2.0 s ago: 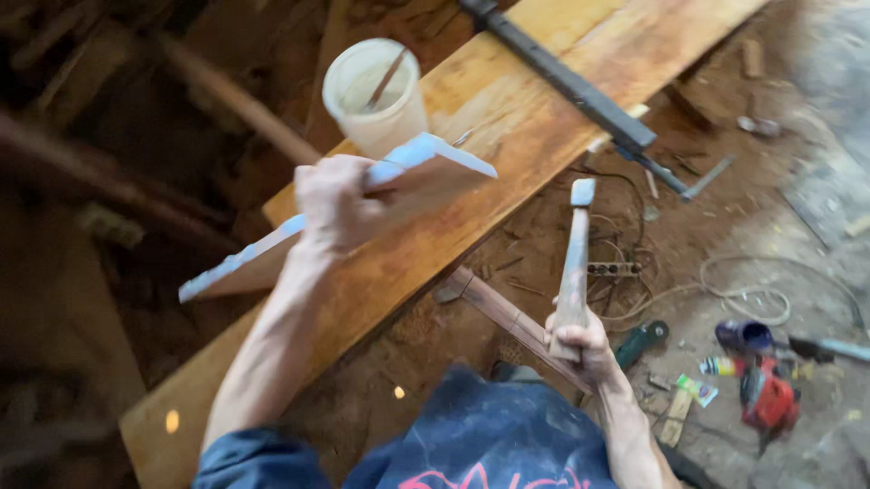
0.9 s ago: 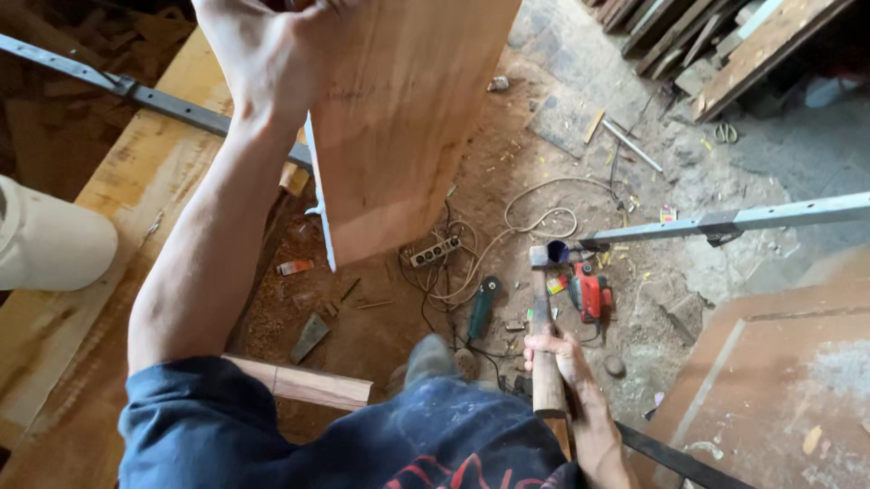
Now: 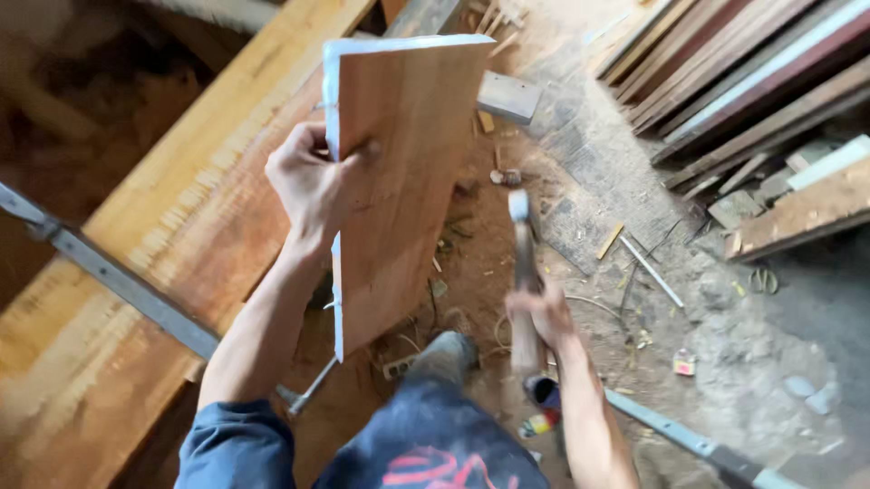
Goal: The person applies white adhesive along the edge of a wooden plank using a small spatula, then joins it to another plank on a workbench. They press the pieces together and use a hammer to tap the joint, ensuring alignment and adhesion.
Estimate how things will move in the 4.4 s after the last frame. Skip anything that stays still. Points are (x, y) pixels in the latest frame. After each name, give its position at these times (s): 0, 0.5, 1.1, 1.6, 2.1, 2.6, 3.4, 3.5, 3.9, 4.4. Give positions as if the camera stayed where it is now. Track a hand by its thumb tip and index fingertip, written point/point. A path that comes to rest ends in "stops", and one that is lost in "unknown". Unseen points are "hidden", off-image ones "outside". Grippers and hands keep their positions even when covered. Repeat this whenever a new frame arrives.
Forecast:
short reddish plank with glued edges: (397, 183) (384, 126) (444, 73) outside outside outside outside outside outside (469, 11)
hatchet-style hammer with wooden handle: (525, 274) (464, 104) (356, 144) stops
narrow grey wooden support beam: (500, 95) (500, 95) (500, 95) (500, 95) (500, 95) (500, 95) (396, 31) (396, 38) (376, 76) (376, 76)
left hand: (367, 139)/(344, 139) (376, 156)/(358, 166) (428, 100)/(403, 88) outside outside (508, 159)/(501, 166) (528, 123)/(521, 139) (532, 115)/(526, 132) (531, 117)/(511, 139) (463, 58)/(458, 57)
right hand: (511, 299)/(514, 283) (459, 114)/(461, 102) (420, 99)/(429, 109) (475, 5)/(470, 60) outside (516, 5)/outside (515, 13)/(505, 7) (511, 16)/(502, 8) (500, 27)/(493, 20) (483, 38)/(477, 33)

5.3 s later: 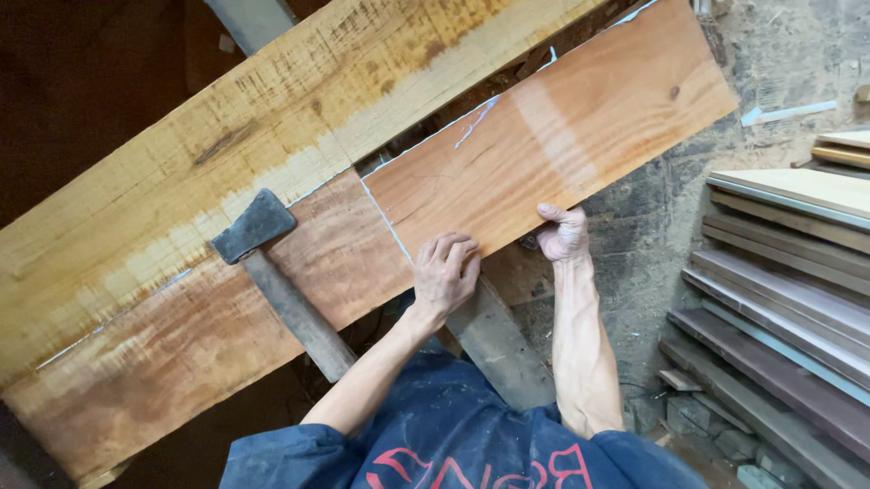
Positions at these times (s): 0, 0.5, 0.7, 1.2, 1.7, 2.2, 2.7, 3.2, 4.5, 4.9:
left hand: (476, 256)/(472, 245) (474, 254)/(472, 241) (474, 254)/(471, 240) (475, 254)/(473, 241) (476, 255)/(475, 242) (478, 257)/(475, 246) (479, 258)/(478, 246) (493, 262)/(490, 249) stops
right hand: (544, 207)/(548, 178) (540, 203)/(544, 173) (539, 203)/(544, 172) (538, 202)/(542, 172) (537, 206)/(541, 175) (543, 210)/(548, 175) (543, 206)/(553, 174) (549, 199)/(562, 165) (547, 203)/(553, 176) (548, 202)/(553, 176)

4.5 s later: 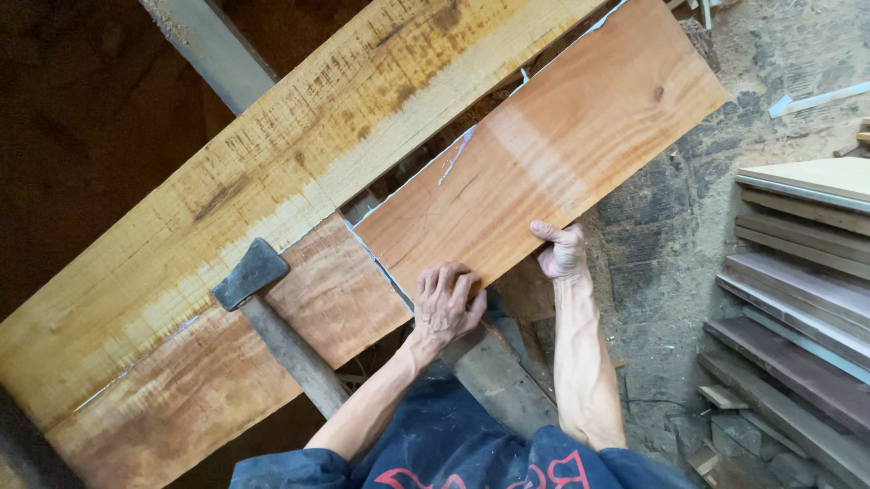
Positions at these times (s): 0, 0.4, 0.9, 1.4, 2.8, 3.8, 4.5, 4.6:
short reddish plank with glued edges: (538, 158) (541, 154) (541, 152) (543, 154) (537, 155) (544, 152) (504, 172) (476, 185)
left hand: (481, 291)/(475, 277) (482, 291)/(476, 277) (480, 291)/(474, 277) (478, 292)/(472, 279) (489, 263)/(459, 215) (490, 264)/(460, 215) (433, 272)/(399, 249) (404, 292)/(368, 283)
right hand: (536, 224)/(542, 195) (537, 223)/(542, 195) (535, 222)/(538, 198) (538, 223)/(544, 188) (533, 227)/(536, 200) (533, 225)/(534, 202) (493, 252)/(496, 220) (467, 264)/(468, 233)

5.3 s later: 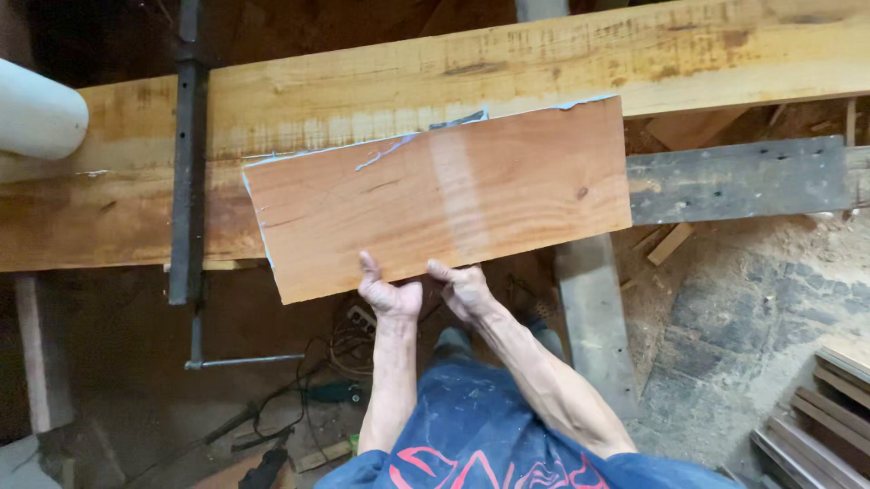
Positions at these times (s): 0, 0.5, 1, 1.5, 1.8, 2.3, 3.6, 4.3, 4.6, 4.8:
short reddish plank with glued edges: (446, 197) (291, 247) (331, 212) (475, 175) (494, 173) (511, 179) (497, 174) (503, 168) (507, 161) (498, 163)
hatchet-style hammer with wooden handle: (459, 122) (485, 193) (568, 199) (661, 302) (640, 289) (638, 231) (580, 269) (586, 76) (579, 63) (565, 102)
left hand: (360, 255)/(378, 232) (213, 300)/(226, 274) (247, 221)/(276, 198) (411, 122)/(439, 124) (447, 107)/(419, 118) (470, 180)/(435, 158) (470, 178)/(440, 156) (471, 153)/(440, 129) (474, 152)/(444, 127) (466, 155)/(438, 132)
right hand: (436, 272)/(435, 249) (489, 246)/(499, 240) (582, 258)/(607, 237) (649, 310)/(655, 292) (620, 298)/(629, 290) (621, 250)/(642, 224) (560, 291)/(578, 254) (573, 93)/(592, 56) (568, 78)/(587, 46) (545, 113)/(559, 88)

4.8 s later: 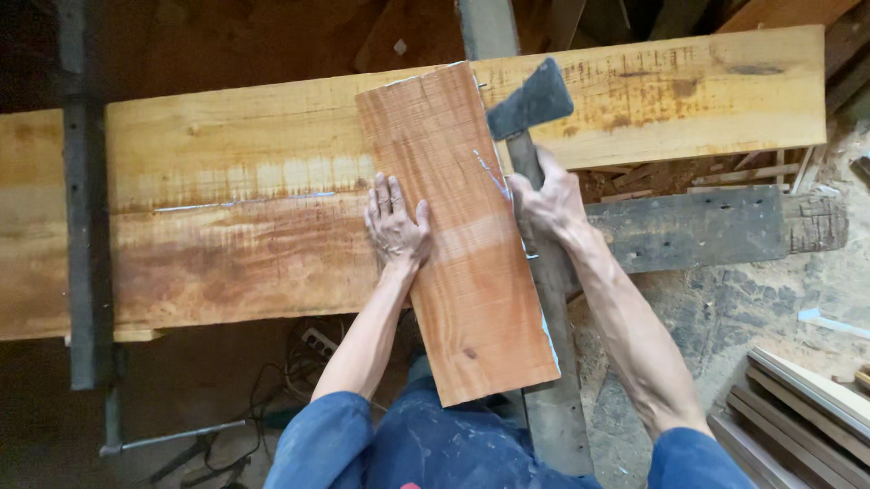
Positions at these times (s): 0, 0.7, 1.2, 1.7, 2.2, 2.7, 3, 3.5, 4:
short reddish plank with glued edges: (459, 234) (486, 239) (484, 230) (599, 295) (759, 268) (673, 226) (609, 207) (547, 190) (631, 194)
hatchet-style hammer with wooden handle: (530, 170) (344, 295) (344, 295) (344, 295) (344, 295) (344, 295) (344, 295) (344, 295) (275, 325)
left hand: (423, 205)/(390, 179) (312, 343)/(303, 334) (424, 334)/(414, 320) (513, 269)/(545, 253) (690, 298)/(687, 280) (659, 264)/(656, 247) (587, 267)/(587, 242) (520, 245)/(528, 229) (588, 248)/(594, 235)
right hand: (509, 176)/(522, 146) (395, 322)/(407, 304) (489, 370)/(498, 350) (698, 460)/(715, 415) outside/(868, 334) (779, 270)/(762, 255) (701, 360)/(673, 330) (330, 335)/(321, 303) (276, 347)/(284, 328)

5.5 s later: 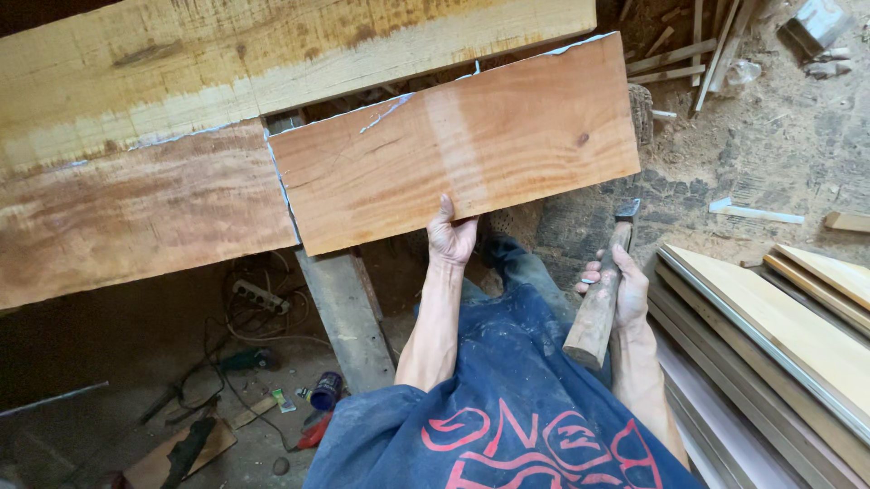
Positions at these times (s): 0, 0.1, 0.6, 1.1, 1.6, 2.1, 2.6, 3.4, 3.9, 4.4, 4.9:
hatchet-style hammer with wooden handle: (605, 283) (600, 282) (608, 276) (692, 249) (655, 231) (608, 236) (602, 237) (599, 223) (595, 217) (606, 214) (597, 215)
right hand: (621, 248)/(603, 254) (614, 246)/(596, 254) (617, 243)/(603, 249) (670, 238)/(679, 237) (645, 230)/(658, 213) (576, 246)/(586, 221) (586, 245)/(581, 222) (578, 233)/(571, 214) (579, 231)/(576, 212) (589, 223)/(583, 204) (574, 233)/(573, 214)

